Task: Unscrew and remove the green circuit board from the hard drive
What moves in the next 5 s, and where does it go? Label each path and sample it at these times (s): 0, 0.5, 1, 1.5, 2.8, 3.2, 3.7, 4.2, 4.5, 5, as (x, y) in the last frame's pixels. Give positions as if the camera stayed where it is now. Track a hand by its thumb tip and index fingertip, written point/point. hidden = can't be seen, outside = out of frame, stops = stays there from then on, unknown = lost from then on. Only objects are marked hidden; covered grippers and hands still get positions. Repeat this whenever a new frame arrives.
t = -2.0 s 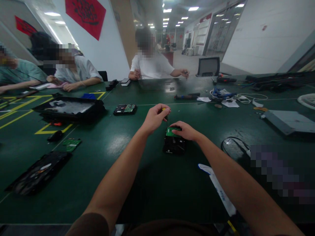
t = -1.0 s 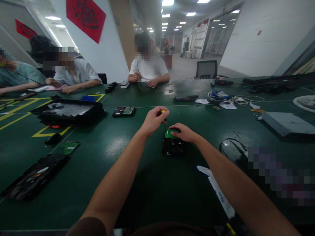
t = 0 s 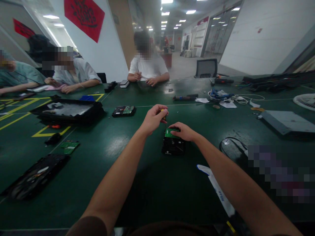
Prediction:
left hand: (168, 110)/(168, 109) (167, 109)/(169, 112) (167, 110)/(167, 110) (165, 109)/(167, 108) (165, 110)/(167, 108) (169, 110)/(168, 111) (169, 113)/(167, 109) (169, 112)/(168, 110) (168, 112)/(169, 108) (163, 106)/(163, 102)

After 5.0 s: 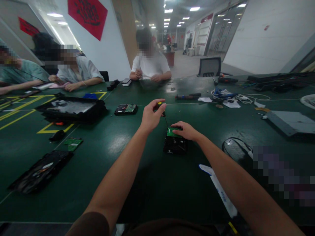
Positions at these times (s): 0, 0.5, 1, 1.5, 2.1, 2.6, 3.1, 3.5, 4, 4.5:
black and yellow screwdriver: (163, 113) (172, 112) (181, 113) (192, 112) stops
black hard drive: (176, 141) (175, 142) (175, 142) (181, 137) (139, 146) (112, 166) stops
black hard drive with white sticker: (42, 171) (42, 171) (42, 171) (42, 171) (42, 171) (42, 171) (41, 176) (51, 172) (100, 137) (130, 131)
green circuit board: (173, 132) (176, 132) (176, 132) (153, 138) (136, 142) (116, 155) stops
green circuit board with chips: (73, 143) (73, 143) (73, 143) (73, 143) (73, 143) (73, 143) (71, 144) (78, 141) (115, 127) (146, 121)
left hand: (166, 105)/(166, 100) (176, 105)/(173, 103) (183, 111)/(177, 107) (188, 142)/(174, 121) (142, 151)/(136, 133) (93, 149)/(76, 138) (73, 151)/(67, 145) (79, 149)/(76, 142) (114, 137)/(115, 128) (148, 132)/(147, 122)
right hand: (173, 131)/(171, 126) (185, 113)/(183, 108) (184, 117)/(182, 106) (190, 114)/(192, 106) stops

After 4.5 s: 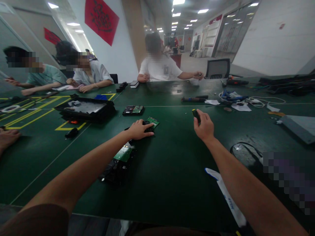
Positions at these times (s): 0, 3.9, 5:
black and yellow screwdriver: (196, 115) (196, 122) (191, 126)
black hard drive with white sticker: (138, 131) (173, 141) (173, 141)
green circuit board with chips: (153, 123) (182, 129) (180, 128)
left hand: (154, 133)/(153, 123) (92, 134)/(87, 136) unknown
right hand: (196, 118)/(197, 109) (196, 124)/(196, 117) (184, 127)/(185, 122)

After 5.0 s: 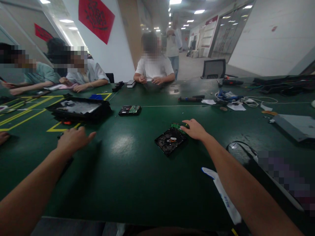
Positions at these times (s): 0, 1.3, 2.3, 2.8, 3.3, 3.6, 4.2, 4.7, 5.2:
black and yellow screwdriver: (188, 126) hidden (192, 125) (192, 121) (204, 117) (209, 124) (204, 127) (204, 128) (211, 130)
black hard drive with white sticker: (170, 141) (172, 137) (169, 136) (165, 141) (177, 136) (177, 135) (171, 135) (171, 134) (177, 129)
green circuit board with chips: (177, 127) (190, 132) hidden hidden (201, 124) (203, 133) (197, 133) (193, 129) (199, 126)
right hand: (181, 126)/(182, 121) (192, 128)/(196, 130) (189, 127)/(190, 128) (191, 122)/(190, 120) (201, 118)/(203, 120) (205, 129)/(205, 130) (200, 133)/(197, 127) (196, 128)/(197, 124) (201, 125)/(201, 123)

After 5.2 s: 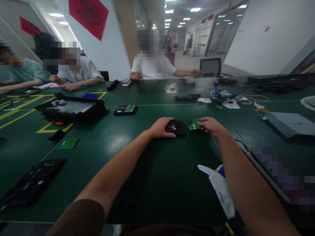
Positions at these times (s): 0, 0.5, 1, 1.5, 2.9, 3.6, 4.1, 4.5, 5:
black and yellow screwdriver: (207, 128) (193, 130) (181, 128) (183, 128) (189, 126) (191, 126) stops
black hard drive with white sticker: (173, 128) (166, 136) (162, 135) (164, 134) (165, 128) stops
green circuit board with chips: (195, 125) (181, 127) (169, 133) (171, 135) (172, 133) (174, 134) stops
left hand: (175, 137)/(175, 118) (167, 146)/(164, 125) (161, 146)/(158, 132) (163, 143)/(160, 127) (166, 143)/(173, 135) (173, 145)/(175, 134) (166, 142)/(174, 135) stops
right hand: (197, 123)/(197, 121) (183, 125)/(182, 121) (174, 132)/(172, 122) (175, 135)/(175, 126) (184, 127)/(185, 127) (186, 127)/(186, 128) stops

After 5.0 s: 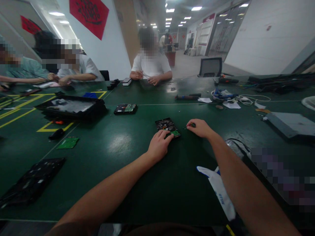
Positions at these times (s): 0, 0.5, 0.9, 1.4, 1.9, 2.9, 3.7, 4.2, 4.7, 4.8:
black and yellow screwdriver: (193, 125) (190, 126) (194, 123) (191, 125) (193, 124) (194, 123) (194, 121) (181, 126) (179, 131) (179, 131)
black hard drive with white sticker: (167, 128) (167, 129) (167, 128) (168, 129) (168, 128) (166, 129) (172, 132) (175, 142) stops
green circuit board with chips: (174, 134) (174, 134) (174, 134) (170, 134) (171, 134) (162, 133) (165, 134) (167, 140) stops
left hand: (166, 141)/(174, 134) (167, 141)/(174, 134) (169, 142)/(174, 135) (168, 141)/(165, 129) (168, 139)/(166, 132) (167, 141)/(161, 131) (166, 145)/(167, 130) (162, 153)/(170, 138) (167, 154)/(171, 139) (167, 154)/(171, 139)
right hand: (188, 126)/(188, 127) (186, 128)/(186, 128) (190, 124)/(190, 124) (188, 126)/(187, 126) (189, 123)/(189, 124) (189, 125)/(189, 125) (189, 122)/(189, 122) (176, 128)/(175, 129) (174, 134)/(174, 135) (174, 134)/(174, 135)

